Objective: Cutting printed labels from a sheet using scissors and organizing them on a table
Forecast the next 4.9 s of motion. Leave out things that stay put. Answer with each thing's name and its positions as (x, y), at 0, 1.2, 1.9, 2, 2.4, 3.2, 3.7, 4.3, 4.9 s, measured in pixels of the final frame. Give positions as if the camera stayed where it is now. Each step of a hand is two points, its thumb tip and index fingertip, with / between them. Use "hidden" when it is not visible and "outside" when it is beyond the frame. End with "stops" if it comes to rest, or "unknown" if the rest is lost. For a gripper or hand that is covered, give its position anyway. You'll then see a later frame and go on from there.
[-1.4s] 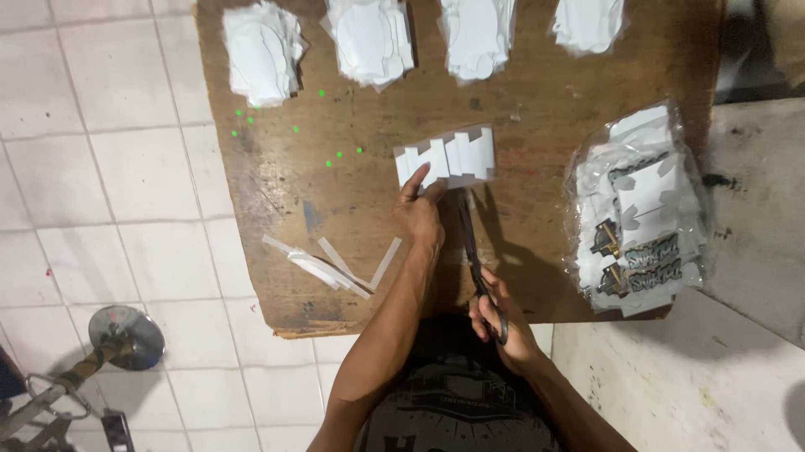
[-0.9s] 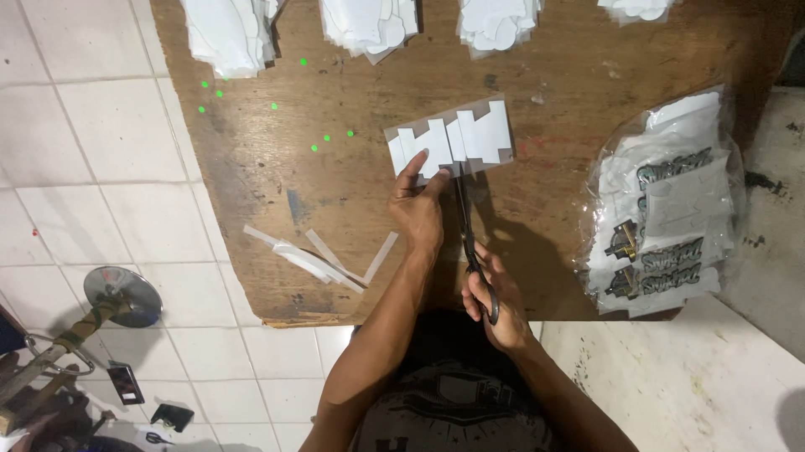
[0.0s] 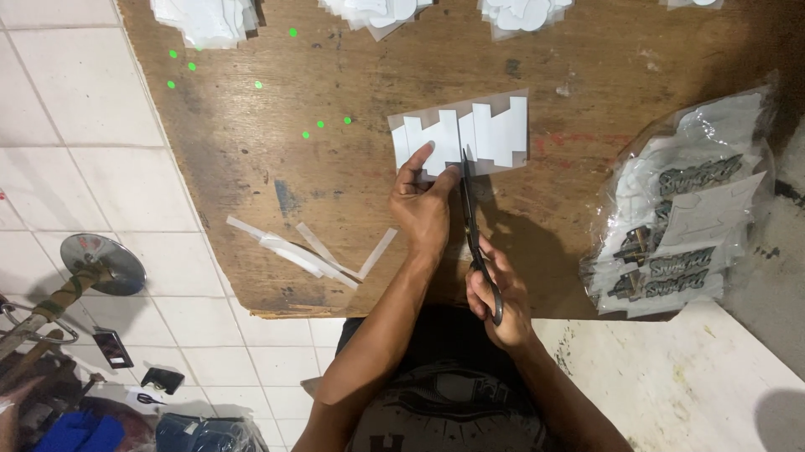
black scissors: (474, 239) (478, 232) (478, 221) (478, 220) (479, 213) (462, 239) (468, 264) stops
white label sheet with square notches: (458, 136) (463, 140) (461, 142) (462, 144) (464, 146) (374, 207) (286, 151) outside outside
white label with square notches: hidden hidden hidden hidden hidden (493, 155) (493, 155) (483, 157) outside
left hand: (458, 175)/(427, 150) (463, 178)/(434, 153) (459, 178)/(431, 152) (460, 180)/(432, 154) (464, 184)/(435, 159) (398, 232)/(369, 203) (354, 239)/(300, 199) (334, 237)/(301, 212) (336, 247)/(316, 222)
right hand: (477, 272)/(478, 239) (474, 269)/(483, 233) (471, 258)/(481, 222) (472, 254)/(481, 221) (472, 249)/(482, 215) (459, 281)/(472, 246) (346, 153)/(339, 139) (477, 140)/(491, 91) outside

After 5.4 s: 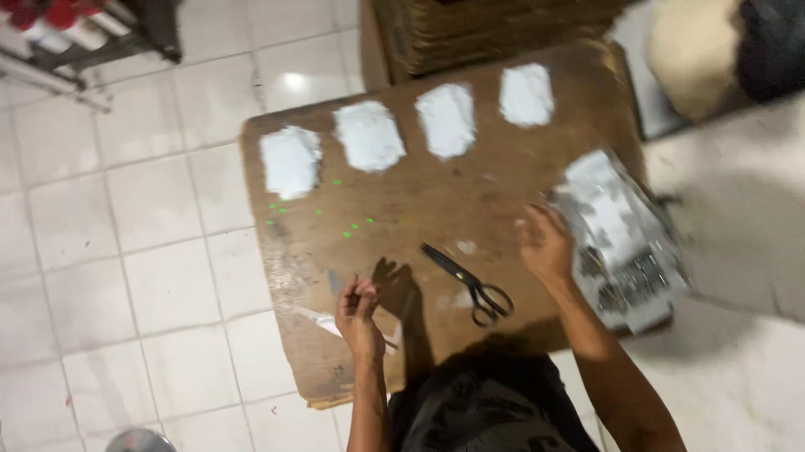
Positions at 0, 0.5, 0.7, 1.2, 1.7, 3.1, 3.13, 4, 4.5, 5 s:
black scissors: (468, 280) (468, 280) (468, 280) (468, 280) (460, 273) (450, 268) (450, 268) (452, 270) (450, 260) (448, 255)
white label sheet with petal-shaped corners: (611, 223) (609, 220) (609, 227) (446, 248) (419, 212) (418, 207) stops
left hand: (371, 291)/(355, 278) (442, 317)/(429, 297) (495, 329)/(488, 304) (445, 262)/(427, 244) (421, 228)/(402, 218) (426, 228)/(406, 219) stops
right hand: (520, 219)/(527, 207) (607, 252)/(624, 233) (581, 262)/(579, 262) (478, 270)/(474, 267) (477, 307)/(479, 283) (462, 291)/(457, 276) (461, 291)/(456, 275) (459, 297)/(459, 278) (456, 289)/(456, 267) (455, 283)/(455, 264)

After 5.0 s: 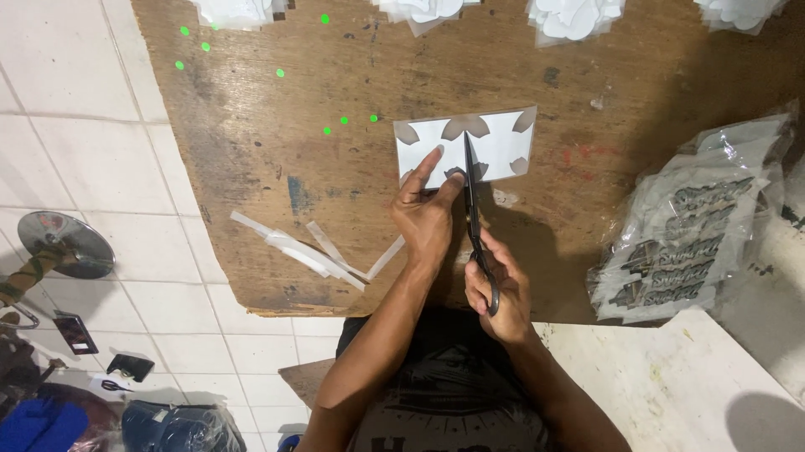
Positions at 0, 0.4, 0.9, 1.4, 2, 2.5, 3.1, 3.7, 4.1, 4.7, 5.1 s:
black scissors: (475, 226) (476, 219) (526, 246) (563, 265) stops
white label sheet with petal-shaped corners: (464, 148) (464, 153) (391, 222) (412, 282) outside outside stops
white label with petal-shaped corners: hidden hidden (496, 168) (496, 168) (496, 168) (497, 177) outside stops
strip of jagged lettered labels: (683, 247) (683, 247) (683, 247) (683, 247) (683, 247) (683, 247) (683, 247) (683, 247) (675, 267) (704, 344) (561, 305)
left hand: (464, 177)/(434, 148) (462, 186)/(434, 156) (423, 236)/(397, 207) (440, 274)/(433, 254) (334, 229)/(305, 200) (364, 229)/(340, 198) (322, 235)/(303, 212) (424, 293)/(420, 268) (456, 344)/(451, 320) (494, 363)/(501, 340) (487, 264)/(469, 233)
right hand: (470, 266)/(476, 231) (469, 257)/(477, 223) (503, 283)/(536, 251) (499, 280)/(514, 240) outside (491, 179)/(502, 158) (472, 68)/(496, 18) (649, 306)/(658, 308) (655, 292)/(693, 304) (700, 374)/(713, 376) outside/(548, 440)

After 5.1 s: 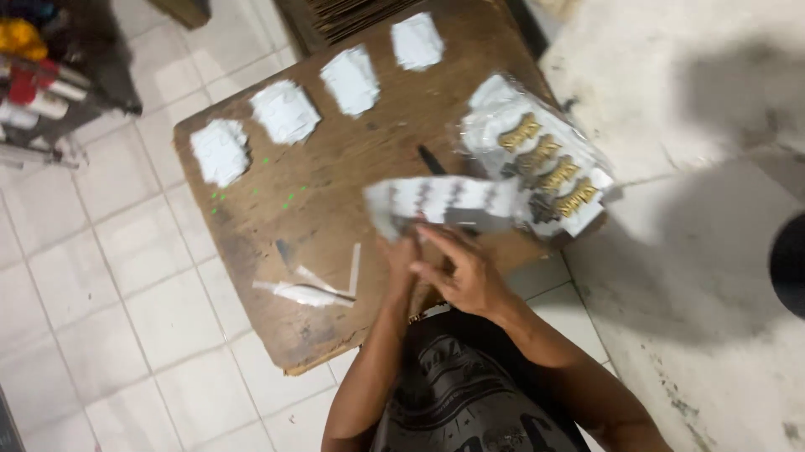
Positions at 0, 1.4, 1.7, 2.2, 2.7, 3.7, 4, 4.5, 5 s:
black scissors: (443, 176) (406, 181) (398, 164) (406, 225) (385, 216) (386, 217) (382, 211) (370, 192) (386, 151)
strip of jagged lettered labels: (443, 203) (340, 206) (338, 202) (333, 195) (335, 192) (337, 195) (339, 198) (332, 193) (337, 189)
left hand: (419, 233)/(400, 224) (342, 223)/(324, 222) (362, 203)/(347, 198) (372, 199)/(352, 196) (374, 200)/(355, 198) (378, 207)/(359, 204) (381, 210)/(362, 207) (375, 204)/(355, 201) (381, 196)/(366, 191)
right hand: (410, 268)/(413, 230) (397, 210)/(416, 194) (396, 202)/(412, 179) (427, 244)/(426, 238) (405, 241)/(406, 239) (403, 245)/(406, 235) (397, 237)/(401, 231) (385, 215)/(390, 211) (385, 191)/(405, 163)

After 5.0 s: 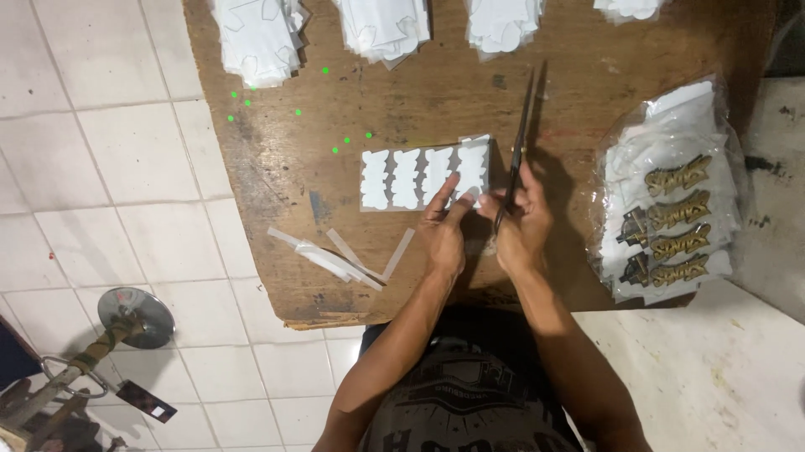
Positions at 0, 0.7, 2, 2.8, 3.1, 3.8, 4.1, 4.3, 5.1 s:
black scissors: (517, 157) (479, 261) (477, 239) (477, 203) (481, 202) (527, 150) (502, 271) (485, 270) (482, 253)
strip of jagged lettered labels: (424, 177) (428, 167) (434, 171) (433, 173) (417, 179) (456, 174) (449, 167) (449, 169) (454, 171)
left hand: (471, 196)/(451, 174) (455, 186)/(428, 167) (464, 198)/(437, 179) (461, 194)/(432, 175) (460, 198)/(430, 177) (464, 195)/(441, 173) (462, 188)/(437, 169) (463, 190)/(435, 170) (467, 197)/(440, 178)
right hand: (481, 195)/(520, 163) (491, 290)/(485, 267) (476, 270)/(480, 245) (474, 232)/(482, 209) (480, 229)/(486, 205) (495, 196)/(536, 158) (511, 300)/(510, 270) (499, 299)/(492, 274) (481, 284)/(487, 258)

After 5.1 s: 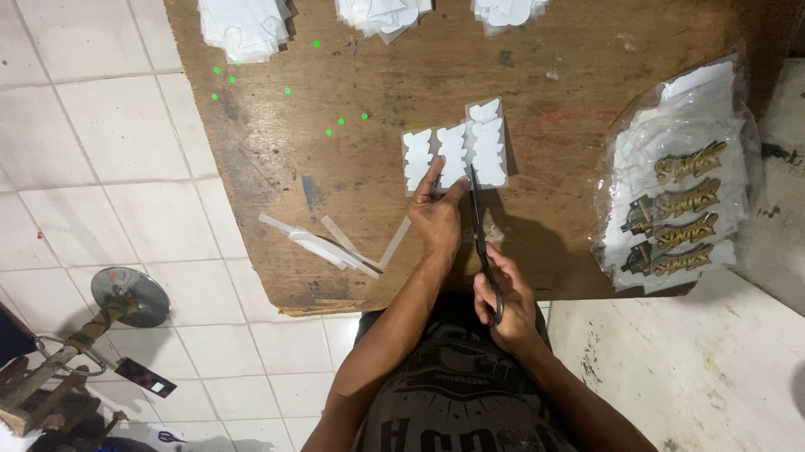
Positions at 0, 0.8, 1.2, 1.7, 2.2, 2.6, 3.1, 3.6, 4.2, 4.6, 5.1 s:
black scissors: (482, 244) (480, 219) (476, 195) (533, 137) (501, 261) (482, 251) (482, 246) (482, 238) (480, 213) (511, 216) (580, 174)
strip of jagged lettered labels: (454, 157) (453, 163) (433, 170) (459, 166) (463, 156) (465, 159) (465, 160) (466, 163) (455, 166) (440, 171) (395, 211)
left hand: (468, 185)/(439, 164) (466, 193)/(440, 171) (459, 198)/(433, 177) (474, 189)/(457, 165) (460, 179)/(445, 157) (468, 184)/(448, 161) (470, 186)/(450, 163) (470, 190)/(449, 165) (473, 191)/(450, 166) (453, 195)/(432, 168) (411, 232)/(382, 210)
right hand: (480, 276)/(486, 248) (477, 247)/(483, 223) (479, 223)/(481, 201) (482, 190)/(538, 151) (507, 296)/(506, 258) (493, 283)/(489, 258) (484, 278)/(486, 250) (483, 271)/(485, 243) (479, 238)/(483, 216) (502, 237)/(519, 207) (523, 188)/(538, 147)

